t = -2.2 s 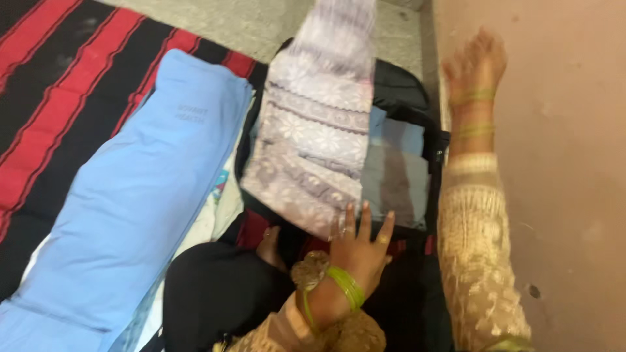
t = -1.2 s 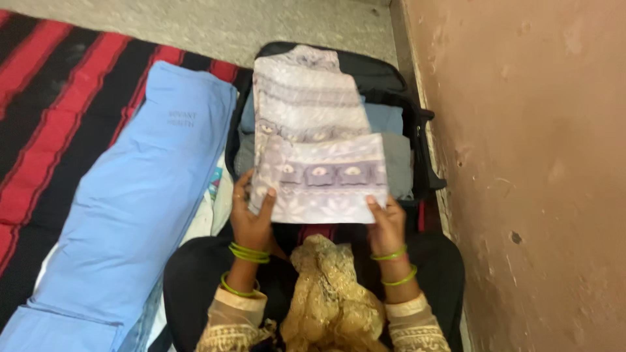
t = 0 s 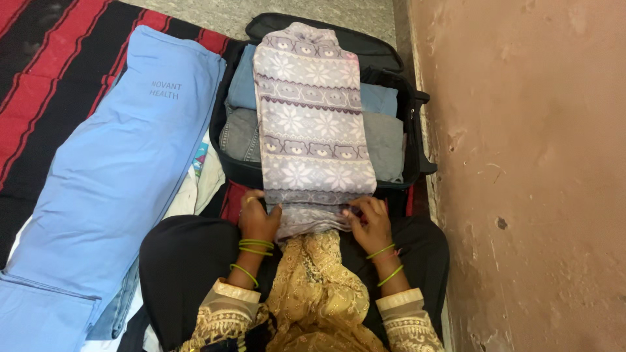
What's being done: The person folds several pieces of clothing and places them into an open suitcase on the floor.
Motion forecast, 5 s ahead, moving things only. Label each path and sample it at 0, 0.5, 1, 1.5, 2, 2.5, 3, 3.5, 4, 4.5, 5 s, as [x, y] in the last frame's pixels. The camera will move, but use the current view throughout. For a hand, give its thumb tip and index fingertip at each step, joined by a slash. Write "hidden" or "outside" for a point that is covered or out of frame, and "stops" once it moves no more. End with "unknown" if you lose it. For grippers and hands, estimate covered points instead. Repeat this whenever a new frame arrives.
lilac bear-patterned pajama pants: [313, 132] [310, 130] [322, 166] [321, 171] [323, 176] [327, 184] [327, 191] [327, 191] [334, 183] [339, 178] [335, 200]
left hand: [281, 207]/[265, 197] [282, 200]/[259, 184] [306, 288]/[306, 250] [279, 292]/[257, 244] [284, 292]/[277, 256] [288, 304]/[299, 278] [294, 315]/[306, 291] [293, 292]/[294, 266] [265, 281]/[263, 252] [260, 274]/[259, 242] [270, 312]/[255, 272]
right hand: [345, 216]/[350, 205] [333, 235]/[332, 222] [364, 285]/[360, 271] [377, 293]/[376, 281] [308, 305]/[309, 278] [313, 303]/[316, 285] [315, 317]/[318, 301] [396, 298]/[402, 284] [407, 286]/[432, 269] [420, 277]/[434, 293] [412, 323]/[427, 320]

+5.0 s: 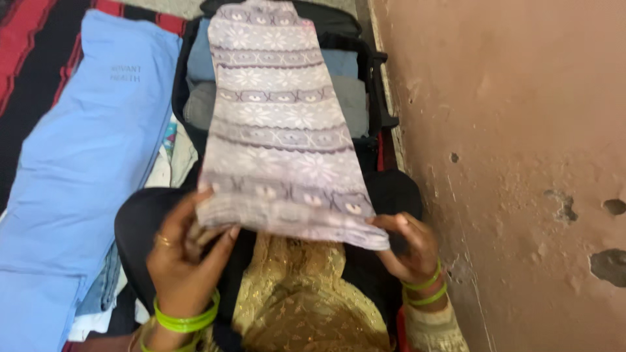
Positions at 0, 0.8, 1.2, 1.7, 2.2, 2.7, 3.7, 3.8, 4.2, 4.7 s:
lilac bear-patterned pajama pants: [279, 127] [268, 122] [264, 83] [263, 85] [265, 86] [266, 90] [270, 95] [268, 102] [270, 96] [269, 97]
left hand: [229, 231]/[209, 195] [229, 230]/[241, 214] [238, 125]/[233, 124] [230, 142]/[221, 141] [231, 147]/[227, 154] [249, 163]/[237, 154] [240, 177]/[236, 168] [236, 171]/[232, 165] [233, 161]/[229, 161] [238, 158]/[224, 158]
right hand: [367, 236]/[376, 227] [362, 218]/[341, 211] [320, 130]/[322, 110] [316, 134]/[327, 115] [313, 158]/[320, 149] [319, 152]/[320, 140] [324, 168]/[335, 159] [325, 165]/[335, 160] [324, 154]/[326, 159] [321, 154]/[329, 153]

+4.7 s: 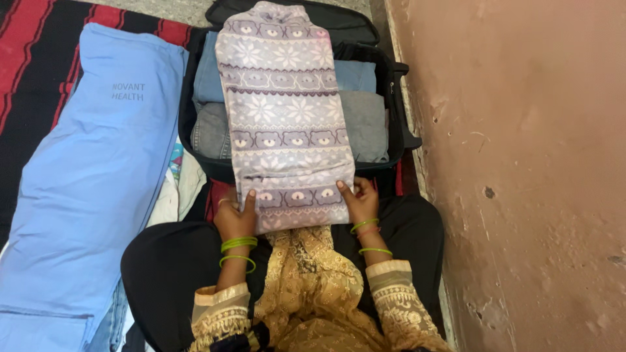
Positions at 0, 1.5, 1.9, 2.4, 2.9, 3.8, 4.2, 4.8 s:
lilac bear-patterned pajama pants: [286, 122] [285, 122] [289, 126] [277, 95] [279, 89] [276, 92] [276, 90] [276, 95]
left hand: [252, 191]/[236, 189] [240, 197]/[238, 166] [233, 180]/[240, 165] [240, 146]/[228, 148] [238, 144]/[225, 128] [245, 140]/[228, 114] [278, 128]/[271, 101] [256, 152]/[242, 119]
right hand: [340, 183]/[349, 181] [350, 186]/[353, 167] [350, 172]/[358, 155] [335, 144]/[349, 127] [342, 141]/[366, 106] [333, 135]/[340, 114] [282, 133]/[280, 102] [306, 167]/[298, 134]

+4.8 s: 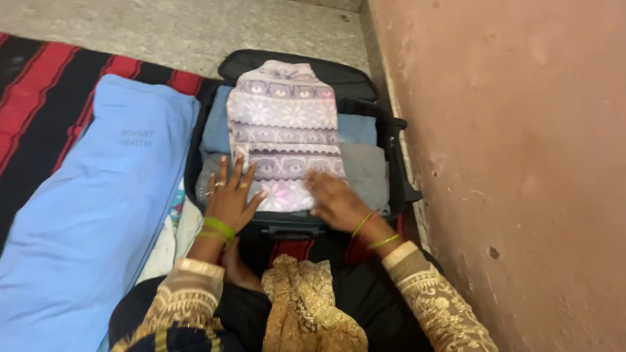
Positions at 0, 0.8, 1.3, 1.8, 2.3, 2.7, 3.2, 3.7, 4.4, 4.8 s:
lilac bear-patterned pajama pants: [286, 139] [277, 128] [284, 128] [291, 139] [300, 177] [301, 166] [301, 160] [299, 153] [294, 155] [294, 157]
left hand: [265, 192]/[252, 160] [240, 185]/[254, 145] [248, 164]/[254, 141] [230, 165]/[252, 150] [249, 235]/[255, 214] [252, 217]/[242, 211] [253, 211]/[212, 169] [255, 193]/[230, 178] [265, 184]/[265, 163] [252, 226]/[246, 179]
right hand: [313, 207]/[306, 175] [324, 173]/[304, 158] [340, 190]/[339, 146] [342, 172]/[338, 161] [355, 231]/[352, 223] [357, 226]/[358, 207] [354, 217]/[377, 172] [350, 197]/[377, 168] [309, 195]/[306, 171] [334, 221]/[336, 185]

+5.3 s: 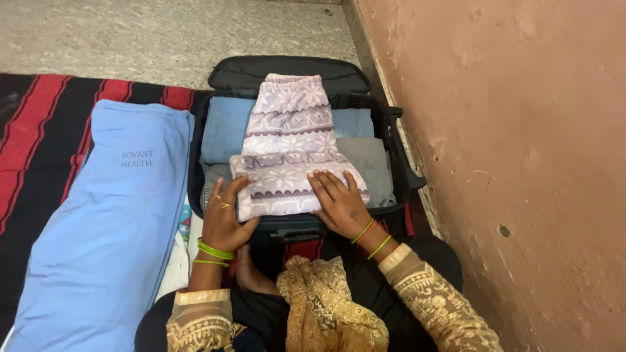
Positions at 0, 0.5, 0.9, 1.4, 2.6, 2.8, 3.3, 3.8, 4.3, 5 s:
lilac bear-patterned pajama pants: [293, 152] [281, 151] [286, 157] [286, 159] [279, 189] [276, 191] [285, 190] [284, 188] [287, 154] [346, 154]
left hand: [257, 215]/[244, 177] [261, 200]/[259, 189] [268, 205]/[261, 199] [269, 204]/[259, 198] [273, 212]/[266, 202] [274, 213]/[265, 201] [266, 210]/[266, 194] [268, 220]/[263, 197] [274, 221]/[256, 192] [320, 158]/[313, 143]
right hand: [314, 211]/[311, 174] [294, 188]/[286, 168] [320, 105]/[325, 103] [307, 95]/[311, 97] [267, 152]/[253, 139] [254, 154]/[235, 150] [249, 225]/[245, 174] [296, 234]/[267, 209] [328, 168]/[321, 122] [385, 170]/[383, 142]

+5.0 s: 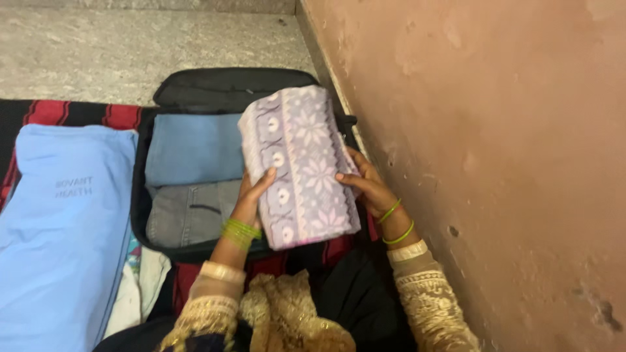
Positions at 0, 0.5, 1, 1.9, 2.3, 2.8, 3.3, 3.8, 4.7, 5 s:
lilac bear-patterned pajama pants: [299, 166] [308, 159] [309, 156] [315, 158] [309, 170] [306, 168] [309, 169] [312, 157] [315, 168] [315, 168]
light blue Novant Health pants: [59, 254] [59, 254] [59, 254] [59, 254] [59, 254] [59, 254] [59, 254] [59, 254] [66, 295] [76, 297]
left hand: [271, 173]/[267, 156] [300, 169]/[269, 149] [306, 177]/[278, 137] [303, 153]/[290, 112] [306, 150]/[296, 122] [308, 174]/[303, 137] [311, 204]/[309, 147] [299, 194]/[297, 159] [160, 235]/[140, 228] [148, 227]/[128, 230]
right hand: [337, 180]/[336, 152] [332, 170]/[342, 143] [323, 190]/[332, 146] [308, 155]/[307, 115] [307, 137]/[303, 122] [309, 172]/[310, 141] [319, 206]/[318, 158] [315, 194]/[322, 157] [178, 251]/[171, 246] [151, 219]/[153, 223]

